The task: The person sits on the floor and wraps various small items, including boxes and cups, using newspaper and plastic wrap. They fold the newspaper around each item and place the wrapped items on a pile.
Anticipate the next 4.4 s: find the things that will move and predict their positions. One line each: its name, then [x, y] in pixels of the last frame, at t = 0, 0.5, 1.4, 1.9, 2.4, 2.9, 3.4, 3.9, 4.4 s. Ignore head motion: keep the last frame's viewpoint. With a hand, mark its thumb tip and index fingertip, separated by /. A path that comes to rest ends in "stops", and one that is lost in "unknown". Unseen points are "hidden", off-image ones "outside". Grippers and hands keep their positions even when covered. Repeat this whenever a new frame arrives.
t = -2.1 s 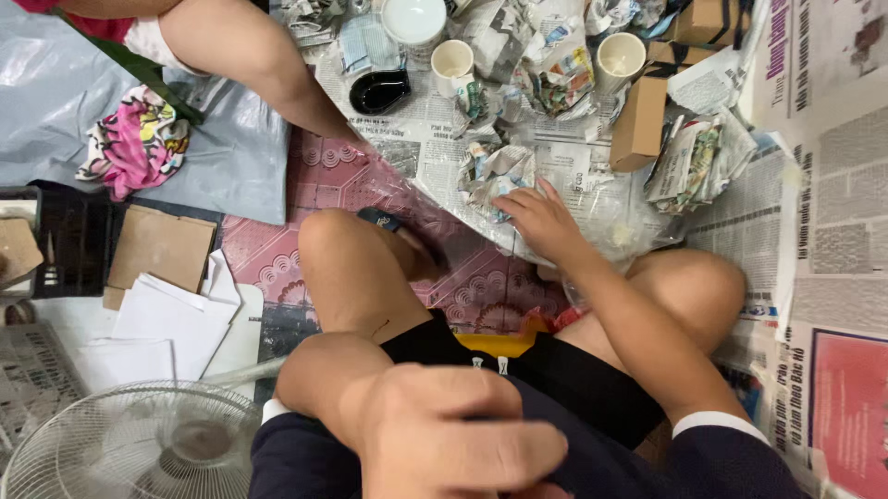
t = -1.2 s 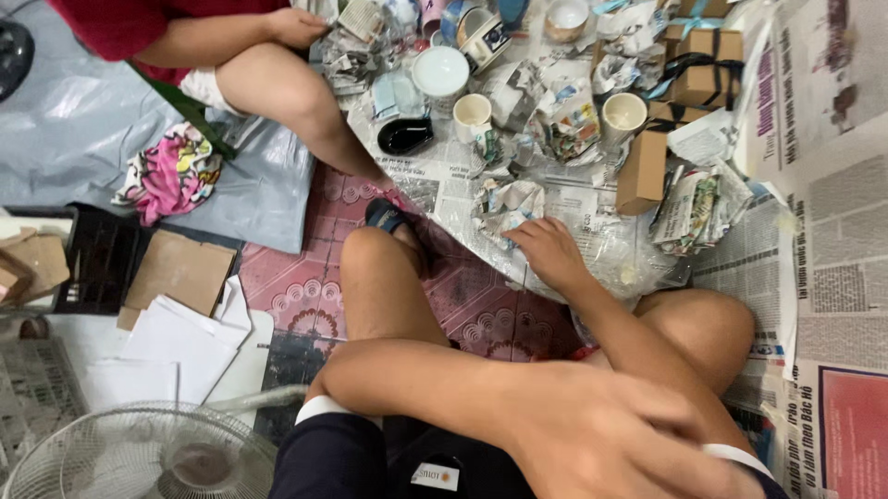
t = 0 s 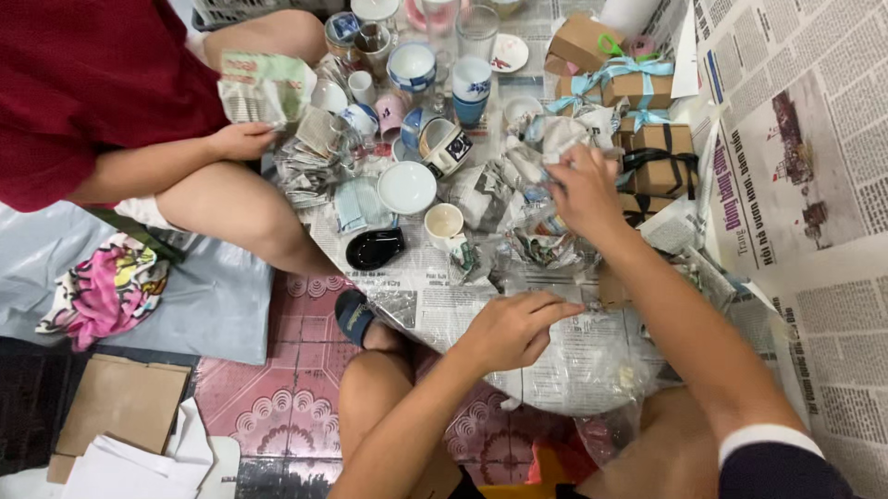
crumpled newspaper-wrapped bundle: [566, 141] [532, 157] [533, 148] stops
newspaper sheet with bold headline and blue picture: [671, 297] [671, 297] [671, 297] [665, 274] [658, 262] [557, 318] [526, 297] [534, 289] [555, 297]
left hand: [541, 332]/[575, 314] [549, 332]/[577, 308] [557, 343]/[573, 339] [561, 341]/[576, 335] [554, 341]/[568, 332] [557, 334]/[562, 278] [511, 296]/[515, 284] [527, 314]/[512, 274] [526, 352]/[542, 297]
right hand: [549, 192]/[547, 176] [529, 191]/[521, 185] [723, 253]/[730, 234] [648, 260]/[666, 246] [658, 250]/[660, 228] [593, 313]/[600, 281] [556, 308]/[555, 300] [557, 307]/[551, 303] [566, 304]/[560, 302]

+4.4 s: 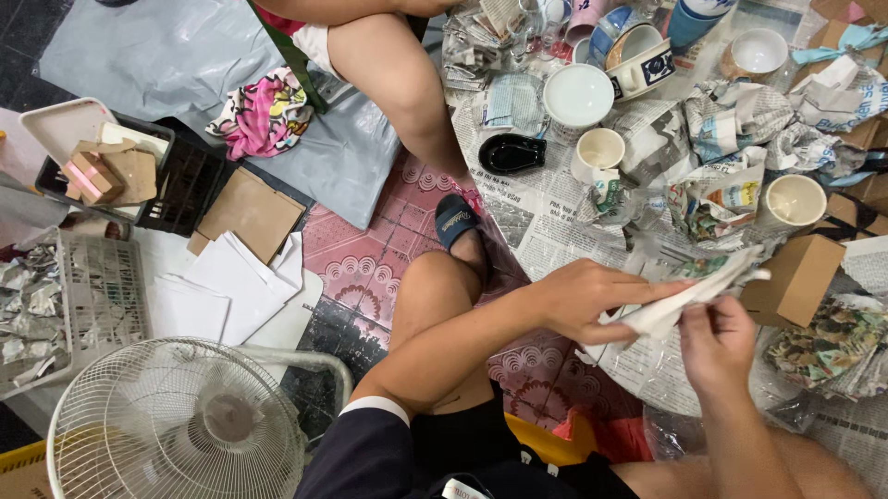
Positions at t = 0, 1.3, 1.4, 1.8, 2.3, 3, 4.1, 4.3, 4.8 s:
newspaper sheet with bold headline and blue picture: [694, 291] [676, 254] [685, 242] [697, 229] [641, 296] [641, 295] [616, 311] [608, 315] [602, 316]
left hand: [637, 331]/[689, 283] [614, 258]/[619, 255] [599, 239]/[604, 239] [593, 241]/[593, 252] [624, 298]/[619, 305] [576, 219]/[569, 207] [557, 245]/[542, 234] [582, 204]/[566, 202] [559, 109]/[555, 137]
right hand: [697, 304]/[689, 299] [698, 291]/[701, 293] [732, 296]/[735, 285] [794, 305]/[818, 280] [638, 310]/[707, 250] [710, 299]/[709, 290] [566, 306]/[580, 267] [564, 304]/[577, 266] [561, 305]/[564, 288]

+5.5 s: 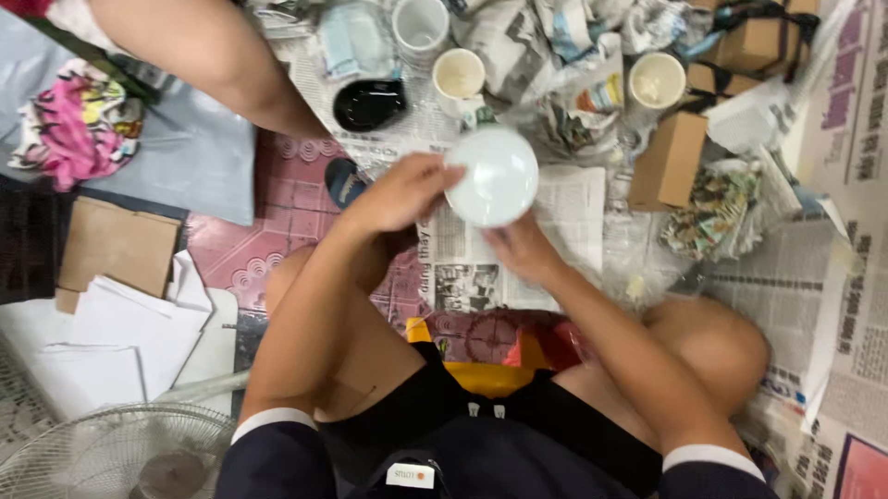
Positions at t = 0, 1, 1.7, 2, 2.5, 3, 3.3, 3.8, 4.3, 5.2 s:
newspaper sheet with bold headline and blue picture: [513, 243] [518, 247] [479, 244] [483, 241] [497, 255] [513, 260] [510, 257] [507, 249] [502, 245] [488, 252]
small white saucer: [491, 176] [511, 242] hidden hidden hidden hidden hidden hidden hidden hidden
left hand: [458, 170]/[456, 192] [490, 232]/[479, 246] [449, 181]/[429, 163] [460, 198]/[451, 198] [510, 237]/[513, 231] [492, 238]/[513, 231] [485, 235]/[511, 226] [489, 243]/[512, 232] [481, 243]/[507, 229] [482, 257]/[455, 260]
right hand: [484, 236]/[489, 210] [556, 205]/[575, 199] [505, 282]/[507, 244] [502, 284]/[502, 243] [508, 285]/[501, 264] [561, 284]/[530, 253] [557, 283]/[530, 254] [540, 265]/[528, 246] [512, 243]/[515, 231] [515, 250]/[510, 227]

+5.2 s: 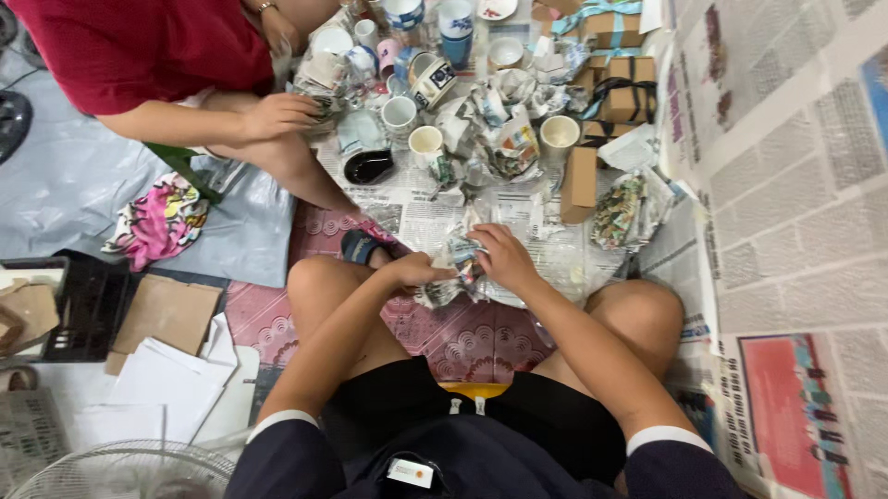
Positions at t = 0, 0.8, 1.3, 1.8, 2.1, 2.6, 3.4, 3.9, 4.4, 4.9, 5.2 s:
newspaper sheet with bold headline and blue picture: [458, 266] [472, 254] [474, 271] [485, 268] [482, 265] [482, 258] [472, 257] [466, 253] [468, 237] [496, 239] [508, 230]
left hand: [454, 273]/[435, 282] [472, 253]/[471, 250] [466, 300]/[473, 264] [475, 280]/[478, 265] [476, 268]/[473, 254] [472, 271]/[469, 251] [449, 270]/[461, 255] [455, 261]/[459, 240] [468, 255]/[458, 208] [481, 256]/[479, 227] [494, 250]/[490, 233]
right hand: [476, 256]/[469, 237] [482, 234]/[466, 215] [466, 290]/[450, 257] [475, 282]/[472, 245] [475, 267]/[476, 248] [477, 258]/[478, 241] [491, 270]/[469, 250] [482, 256]/[474, 246] [491, 250]/[487, 243] [517, 248]/[513, 233] [535, 240]/[527, 224]

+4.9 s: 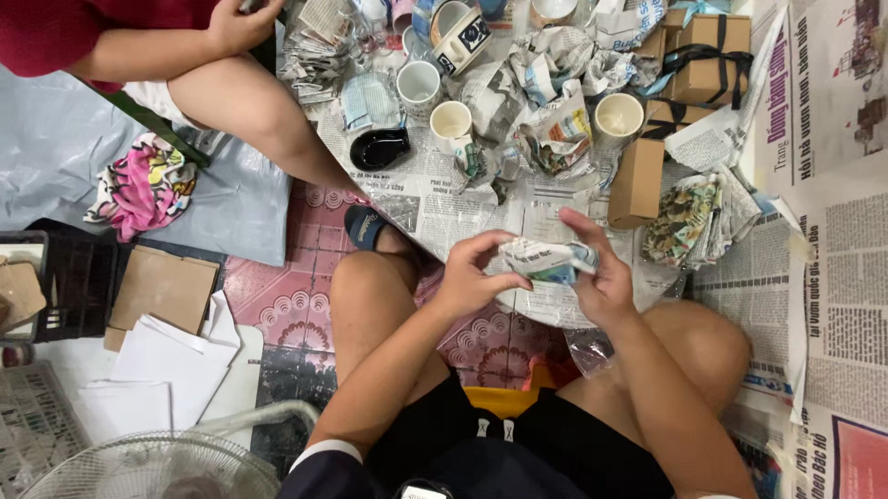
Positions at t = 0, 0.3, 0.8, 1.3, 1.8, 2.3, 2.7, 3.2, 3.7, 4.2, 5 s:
newspaper sheet with bold headline and blue picture: [547, 261] [560, 246] [603, 84] [571, 68] [561, 58] stops
newspaper sheet with green-brown photo: [681, 219] [681, 219] [681, 219] [681, 219] [681, 219] [684, 221] [697, 206] [681, 167] [505, 238] [531, 240] [544, 250]
small folded grey newspaper piece: hidden hidden hidden hidden hidden hidden hidden hidden [551, 201] [664, 201] [698, 182]
left hand: [529, 286]/[527, 249] [543, 274]/[538, 250] [570, 258]/[574, 203] [586, 266]/[589, 207] [596, 284]/[601, 246] [599, 287]/[610, 256] [583, 294]/[594, 262] [559, 284]/[567, 259] [484, 230]/[499, 230] [514, 225]/[529, 230] [527, 237]/[535, 232]
right hand: [571, 272]/[567, 251] [594, 261]/[583, 237] [613, 94]/[618, 76] [595, 85]/[572, 78] [751, 186]/[774, 162] [680, 223]/[698, 204] [730, 214]/[735, 203] [695, 191]/[767, 156] [555, 243]/[561, 217] [673, 200]/[695, 187] [533, 268]/[543, 234]

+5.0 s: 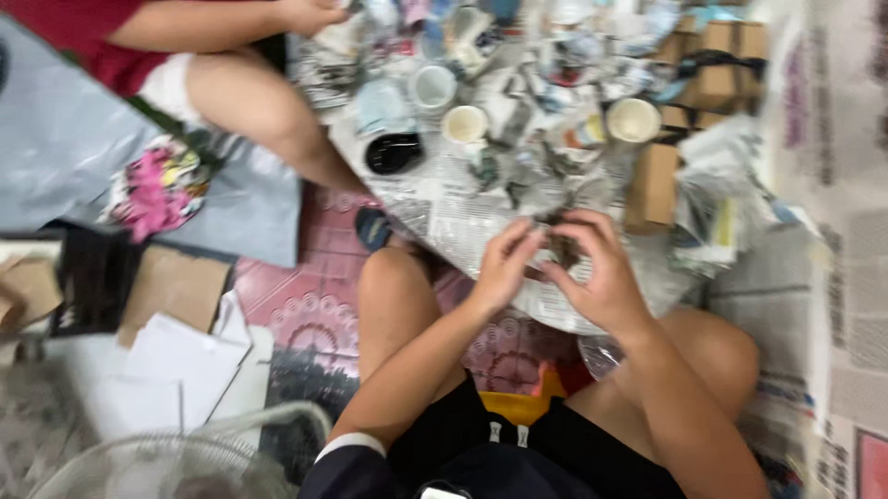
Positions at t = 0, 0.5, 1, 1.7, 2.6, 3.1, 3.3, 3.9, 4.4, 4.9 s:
newspaper sheet with green-brown photo: [555, 245] [583, 221] [561, 162] [556, 192] [551, 277] [527, 207] [497, 204] [509, 258] [519, 264] [507, 255]
left hand: [537, 232]/[545, 227] [508, 228]/[518, 233] [522, 227]/[516, 200] [489, 245]/[491, 224] [522, 275]/[533, 231] [488, 239]/[492, 242] [462, 231]/[473, 238] [463, 271]/[461, 280] [506, 255]/[487, 255] [530, 300]/[529, 258]
right hand: [543, 264]/[554, 229] [651, 214]/[653, 208] [617, 230]/[626, 229] [636, 217]/[633, 197] [613, 230]/[603, 201] [521, 283]/[579, 203] [513, 267]/[552, 209] [569, 238]/[579, 223] [565, 233]/[574, 211] [530, 260]/[530, 236]

